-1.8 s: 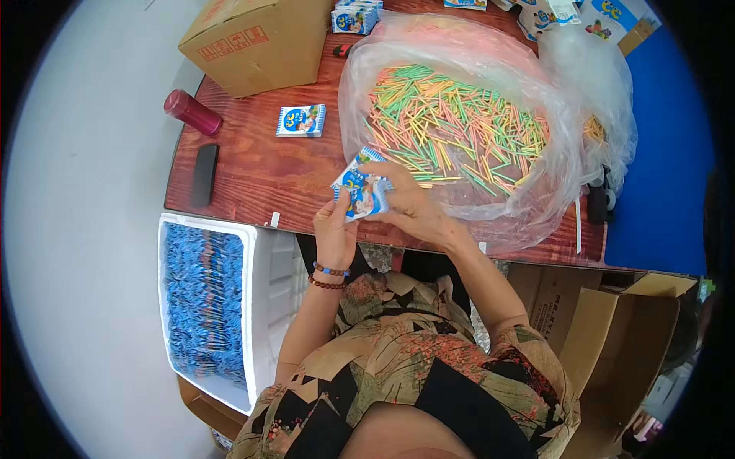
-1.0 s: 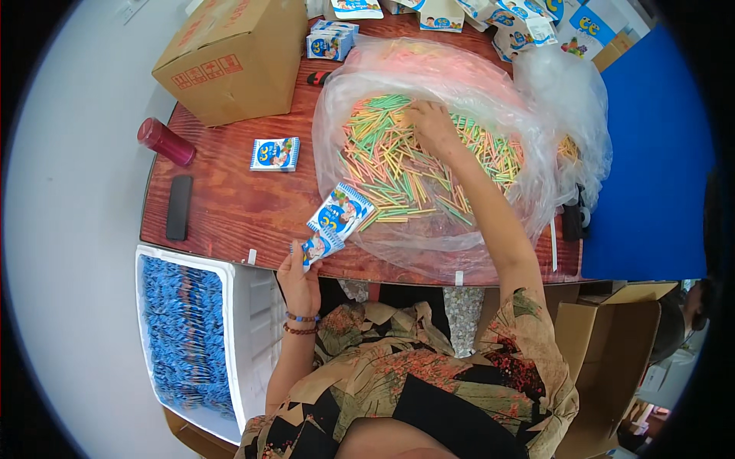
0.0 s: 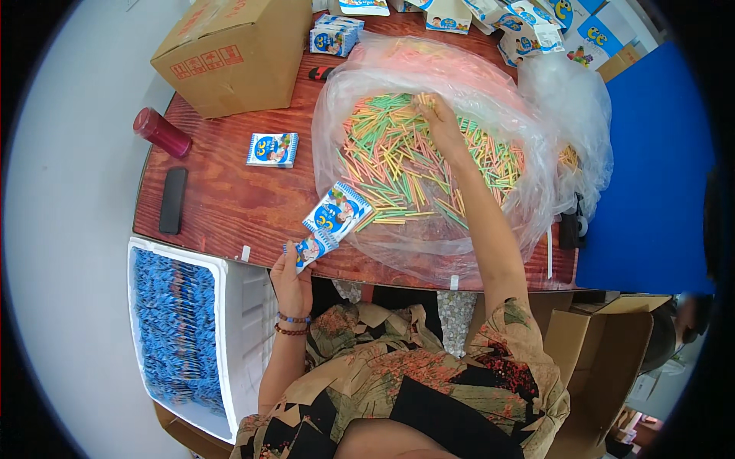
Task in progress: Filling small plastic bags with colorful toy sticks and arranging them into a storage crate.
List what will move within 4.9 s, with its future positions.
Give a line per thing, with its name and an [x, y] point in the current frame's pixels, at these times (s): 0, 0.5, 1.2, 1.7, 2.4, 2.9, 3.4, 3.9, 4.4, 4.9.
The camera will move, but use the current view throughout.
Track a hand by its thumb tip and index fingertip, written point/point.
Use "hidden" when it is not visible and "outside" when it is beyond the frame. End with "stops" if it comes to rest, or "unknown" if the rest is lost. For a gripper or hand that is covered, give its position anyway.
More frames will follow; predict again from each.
blue and white printed packet: [315, 248] [311, 243] [332, 215] [333, 213] [308, 206] [277, 170] stops
blue and white printed packet: [338, 211] [338, 211] [338, 211] [338, 211] [338, 211] [338, 211] [331, 201] [321, 200] [320, 220] [327, 225]
bunch of colorful sticks: [424, 102] [405, 155] [389, 192] [356, 200] hidden hidden hidden hidden hidden hidden
left hand: [288, 244]/[303, 246] [285, 243]/[299, 243] [316, 212]/[329, 207] [315, 209]/[329, 204] [299, 206]/[305, 194] [274, 198]/[251, 190] [323, 210]/[309, 206] [308, 198]/[310, 194] [304, 213]/[308, 209] [300, 214]/[318, 213]
right hand: [421, 105]/[416, 101] [402, 157]/[401, 157] [396, 184]/[390, 176] [362, 199]/[352, 182] [322, 202]/[323, 194] [285, 153]/[290, 154] [355, 195]/[361, 177] [348, 187]/[350, 186] [339, 208]/[343, 216] [352, 231]/[341, 217]

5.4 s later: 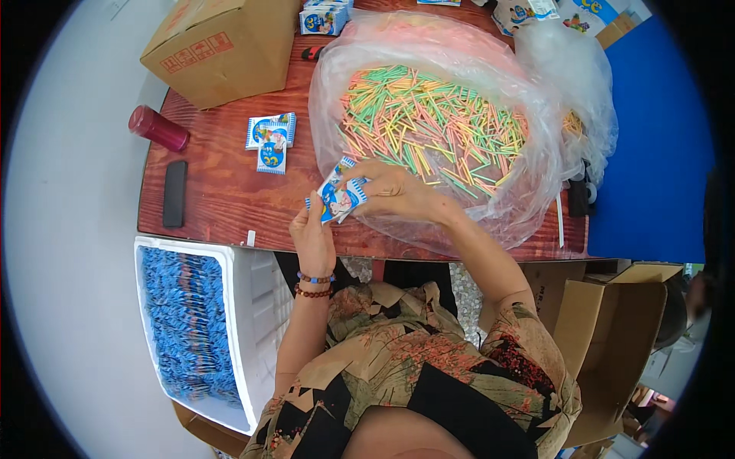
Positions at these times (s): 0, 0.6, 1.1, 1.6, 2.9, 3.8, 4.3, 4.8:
blue and white printed packet: [338, 201] [308, 223] [308, 225] [310, 224] [302, 218] [314, 221] [326, 198] [320, 198]
bunch of colorful sticks: hidden hidden [407, 83] [408, 77] [414, 145] [412, 94] [383, 142] [348, 171]
left hand: [309, 197]/[325, 198] [285, 222]/[299, 221] [285, 222]/[299, 220] [287, 221]/[299, 220] [282, 220]/[294, 217] [293, 217]/[307, 214] [308, 196]/[324, 194] [298, 196]/[315, 190]
right hand: [362, 205]/[351, 198] [407, 85]/[406, 79] [412, 90]/[406, 77] [405, 81]/[403, 67] [408, 148]/[408, 140] [415, 98]/[416, 95] [391, 128]/[373, 122] [342, 165]/[327, 150]

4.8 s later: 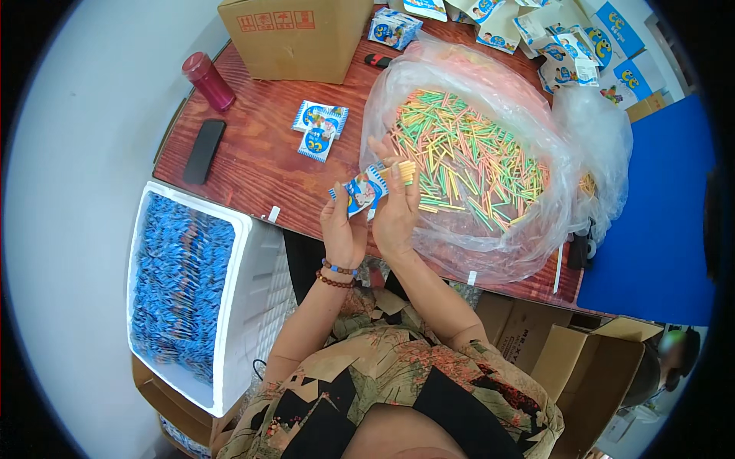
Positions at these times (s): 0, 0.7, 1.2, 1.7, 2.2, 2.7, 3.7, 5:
blue and white printed packet: [362, 192] [321, 175] [319, 144] stops
blue and white printed packet: [375, 194] [375, 194] [375, 194] [374, 193] [362, 170] [360, 190] [361, 201] [353, 212]
left hand: [337, 185]/[354, 184] [312, 178]/[318, 167] [314, 168]/[302, 156] [359, 194]/[345, 189] [354, 178]/[351, 172] [349, 187]/[353, 182] [341, 196]/[350, 193] [335, 204]/[348, 205]
right hand: [396, 166]/[384, 150] [332, 167]/[331, 167] [344, 128]/[346, 121] [387, 175]/[391, 167] [388, 155]/[386, 151] [380, 183]/[378, 182] [390, 194]/[389, 194] [481, 139]/[482, 131]

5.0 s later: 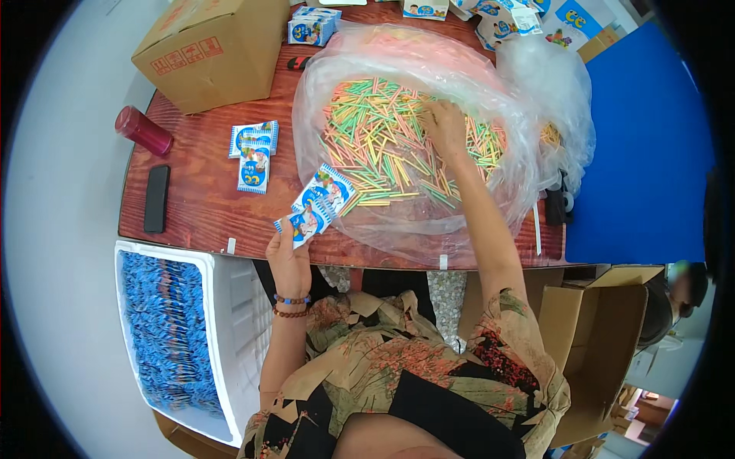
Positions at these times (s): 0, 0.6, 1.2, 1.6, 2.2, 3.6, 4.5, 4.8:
blue and white printed packet: [304, 225] [303, 223] [300, 226] [309, 224] [318, 207] [265, 205] [251, 174] [251, 174]
bunch of colorful sticks: hidden [415, 96] [436, 105] [388, 153] [368, 171] hidden hidden hidden
left hand: [283, 222]/[297, 219] [284, 223]/[296, 220] [283, 225]/[294, 221] [289, 224]/[301, 219] [293, 211]/[310, 204] [262, 210]/[261, 197] [311, 200]/[297, 199] [301, 192]/[293, 191]
right hand: [423, 115]/[422, 107] [418, 106]/[413, 94] [424, 108]/[421, 105] [383, 157]/[380, 152] [375, 162]/[369, 155] [275, 195]/[275, 191] [338, 173]/[341, 162] [331, 164]/[333, 162]

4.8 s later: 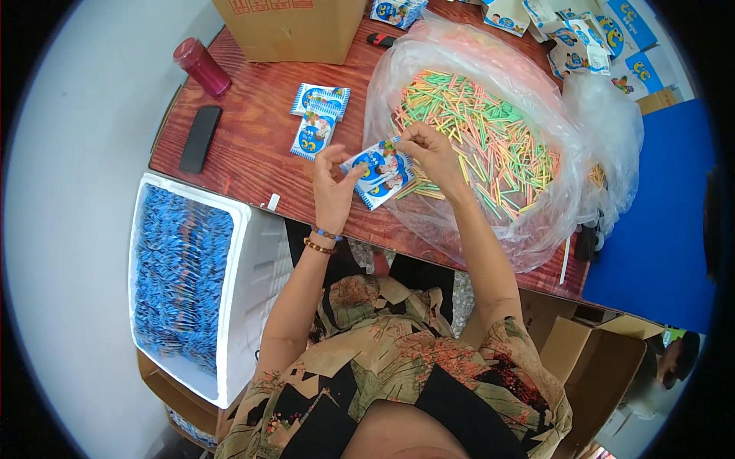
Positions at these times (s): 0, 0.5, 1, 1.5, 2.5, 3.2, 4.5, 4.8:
blue and white printed packet: [374, 164] [375, 158] [374, 178] [373, 190] [383, 195] [371, 196] [361, 199] [359, 200]
left hand: [361, 165]/[353, 162] [354, 161]/[350, 157] [358, 167]/[360, 167] [361, 182]/[366, 177] [355, 184]/[369, 182] [352, 187]/[365, 190] [344, 194]/[353, 192] [342, 194]/[351, 193]
right hand: [399, 146]/[401, 144] [400, 140]/[399, 132] [394, 169]/[391, 166] [396, 181]/[392, 177] [395, 220]/[390, 193] [461, 170]/[457, 165] [500, 119]/[503, 117] [503, 118]/[500, 117]

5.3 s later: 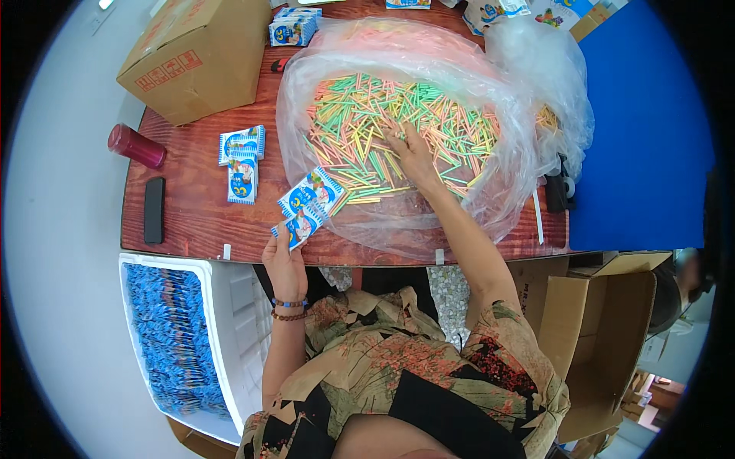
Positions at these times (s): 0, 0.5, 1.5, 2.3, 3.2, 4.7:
blue and white printed packet: [299, 227] [301, 226] [311, 207] [292, 207] [239, 184] [236, 186]
blue and white printed packet: [314, 192] [314, 192] [314, 192] [314, 192] [314, 192] [301, 213]
bunch of colorful sticks: [396, 132] [394, 137] [343, 187] hidden hidden hidden
left hand: [279, 227]/[290, 222] [280, 227]/[292, 222] [293, 209]/[306, 206] [280, 211]/[284, 196] [258, 205]/[242, 198] [275, 212]/[289, 207]
right hand: [393, 136]/[391, 131] [393, 141]/[392, 140] [351, 180]/[346, 176] [294, 202]/[291, 195] [310, 159]/[314, 150] [331, 196]/[331, 193]

